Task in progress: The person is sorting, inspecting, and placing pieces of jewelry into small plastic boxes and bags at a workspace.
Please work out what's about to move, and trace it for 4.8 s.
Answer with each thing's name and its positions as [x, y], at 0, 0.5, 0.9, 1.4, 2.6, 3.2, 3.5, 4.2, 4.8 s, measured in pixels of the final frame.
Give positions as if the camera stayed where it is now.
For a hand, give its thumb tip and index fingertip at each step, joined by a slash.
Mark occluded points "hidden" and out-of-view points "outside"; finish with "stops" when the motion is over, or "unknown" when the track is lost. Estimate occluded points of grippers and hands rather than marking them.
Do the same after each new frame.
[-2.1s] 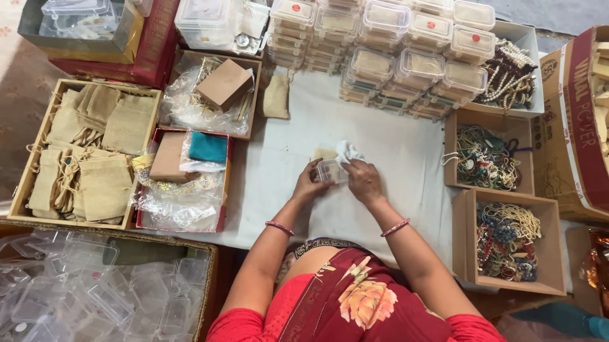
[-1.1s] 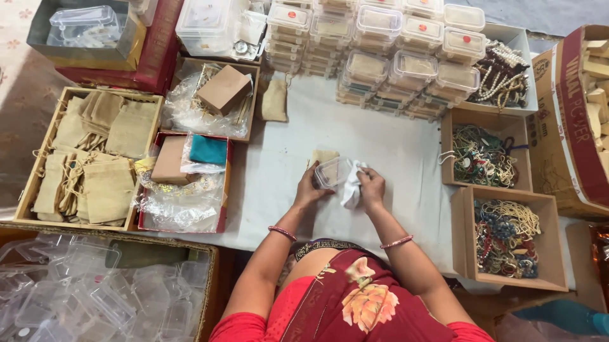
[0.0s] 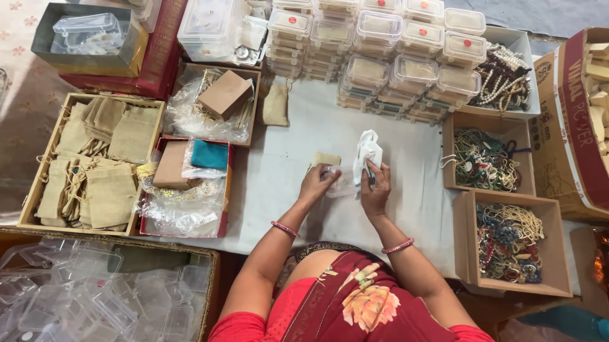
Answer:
clear plastic box with hinged lid: [340, 182] [323, 181] [323, 178] [325, 177] [324, 181] [321, 174] [347, 165] [352, 155] [336, 159]
white wiping cloth: [366, 156] [326, 163] [337, 160] [339, 151] [328, 164] [331, 152] [331, 139] [345, 152] [347, 152]
left hand: [341, 175]/[330, 169] [312, 161]/[324, 167] [312, 163]/[329, 166] [309, 164]/[327, 164] [305, 162]/[326, 162] [313, 161]/[325, 157] [314, 142]/[334, 139] [325, 150]/[337, 135] [322, 148]/[348, 143]
right hand: [364, 170]/[368, 160] [327, 189]/[320, 180] [333, 184]/[332, 168] [325, 183]/[336, 161] [324, 184]/[317, 173] [330, 174]/[327, 155] [324, 174]/[321, 154] [342, 162]/[344, 142] [348, 152]/[352, 136]

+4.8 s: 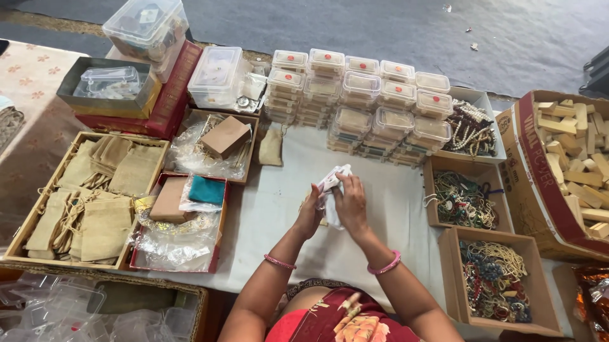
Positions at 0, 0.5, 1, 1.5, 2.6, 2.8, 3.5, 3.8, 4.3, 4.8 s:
clear plastic box with hinged lid: [324, 195] [326, 193] [334, 188] [320, 196] [327, 202] [321, 201] [317, 194] [309, 177] [335, 194] [318, 178]
white wiping cloth: [334, 188] [335, 178] [337, 181] [345, 177] [316, 211] [317, 220] [353, 194] [319, 184] [338, 180] [333, 187]
left hand: [312, 184]/[334, 181] [317, 186]/[334, 181] [342, 202]/[334, 174] [305, 182]/[311, 169] [309, 186]/[317, 177] [300, 184]/[305, 181] [303, 192]/[310, 185] [313, 186]/[314, 175] [334, 202]/[333, 188] [322, 192]/[320, 177]
right hand: [335, 188]/[338, 174] [333, 190]/[335, 175] [337, 195]/[334, 181] [343, 193]/[341, 182] [307, 227]/[313, 209] [316, 228]/[313, 207] [343, 194]/[347, 186] [314, 209]/[318, 191] [348, 181]/[332, 184] [327, 202]/[329, 189]

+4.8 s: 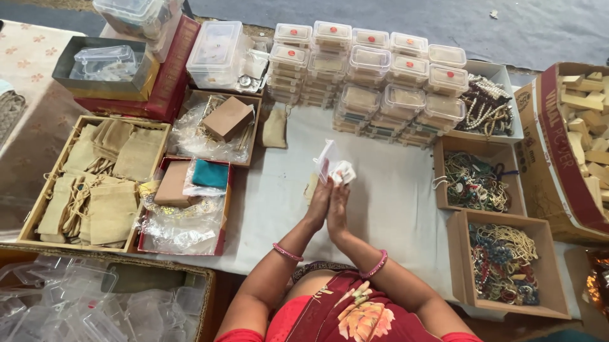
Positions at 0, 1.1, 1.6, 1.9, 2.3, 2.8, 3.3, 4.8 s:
clear plastic box with hinged lid: [325, 163] [304, 188] [315, 195] [326, 181] stops
white wiping cloth: [342, 172] [374, 166] stops
small beige jute pouch: [311, 188] [348, 175] [319, 187] [327, 182] [330, 186] [327, 186] [328, 189] [327, 193]
left hand: [330, 177]/[329, 161] [293, 191]/[290, 179] [310, 206]/[305, 188] [319, 191]/[315, 189] [317, 197]/[319, 192] [318, 196]/[318, 190] [318, 205]/[323, 200] [318, 198]/[319, 196]
right hand: [335, 187]/[338, 174] [349, 187]/[354, 182] [331, 206]/[330, 202] [336, 192]/[338, 183] [344, 196]/[340, 190] [339, 196]/[338, 191] [341, 204]/[335, 197] [337, 204]/[334, 199]

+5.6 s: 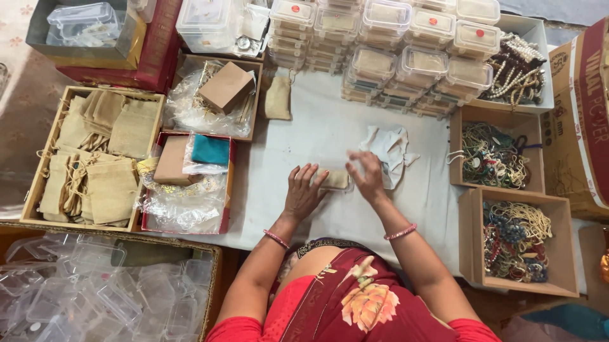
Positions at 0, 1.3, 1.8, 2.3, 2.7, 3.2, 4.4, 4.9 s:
clear plastic box with hinged lid: [334, 175] [360, 105] [379, 58] [375, 62] stops
small beige jute pouch: [334, 179] [360, 106] [379, 61] stops
white bead string: [456, 155] [456, 155] [456, 155] [456, 155] [456, 155] [456, 155] [454, 158] [525, 159]
right hand: [345, 168]/[352, 151] [362, 122]/[364, 117] [378, 70]/[380, 67] [358, 125]/[361, 109] [353, 170]/[355, 157] [382, 185]/[388, 173] [445, 161]/[452, 148] [545, 151]/[548, 149]

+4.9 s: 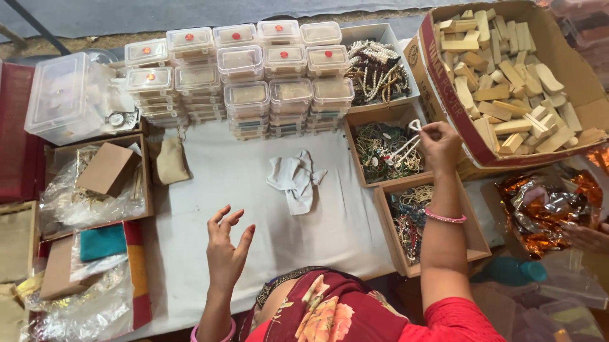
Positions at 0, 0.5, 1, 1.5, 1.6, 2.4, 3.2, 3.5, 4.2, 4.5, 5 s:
dark olive beaded necklace: hidden hidden hidden hidden hidden hidden [395, 136] [331, 165] [265, 226] [278, 215] [279, 211]
left hand: [252, 227]/[240, 213] [242, 219]/[233, 203] [247, 222]/[240, 204] [259, 238]/[249, 218] [259, 239]/[248, 219] [256, 236]/[244, 216] [266, 245]/[256, 221] [264, 239]/[259, 218] [255, 204]/[262, 209] [256, 205]/[262, 209] [241, 203]/[252, 202]
right hand: [416, 133]/[418, 130] [377, 156]/[380, 150] [423, 150]/[424, 140] [367, 155]/[370, 151] [371, 151]/[374, 148] [371, 147]/[366, 141] [408, 117]/[407, 111] [343, 146]/[339, 138] [273, 219]/[269, 213] [287, 213]/[284, 211] [319, 185]/[313, 186]

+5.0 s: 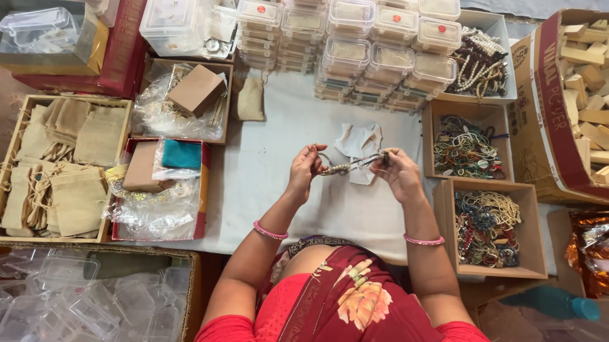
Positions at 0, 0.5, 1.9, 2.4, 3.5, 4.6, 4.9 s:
white wiping cloth: [361, 149] [361, 149] [361, 154] [370, 158] [375, 159] [401, 165] [344, 148]
dark olive beaded necklace: [346, 166] [358, 149] [358, 155] [356, 163] [337, 168] [358, 171] [323, 172]
left hand: [314, 148]/[324, 150] [286, 141]/[287, 127] [344, 170]/[343, 165] [364, 177]/[359, 161] [305, 166]/[306, 164] [335, 163]/[331, 157] [309, 169]/[304, 163]
right hand: [393, 153]/[386, 152] [445, 147]/[437, 144] [372, 167]/[380, 141] [373, 163]/[381, 159] [373, 173]/[372, 161] [392, 182]/[397, 169] [353, 171]/[351, 159]

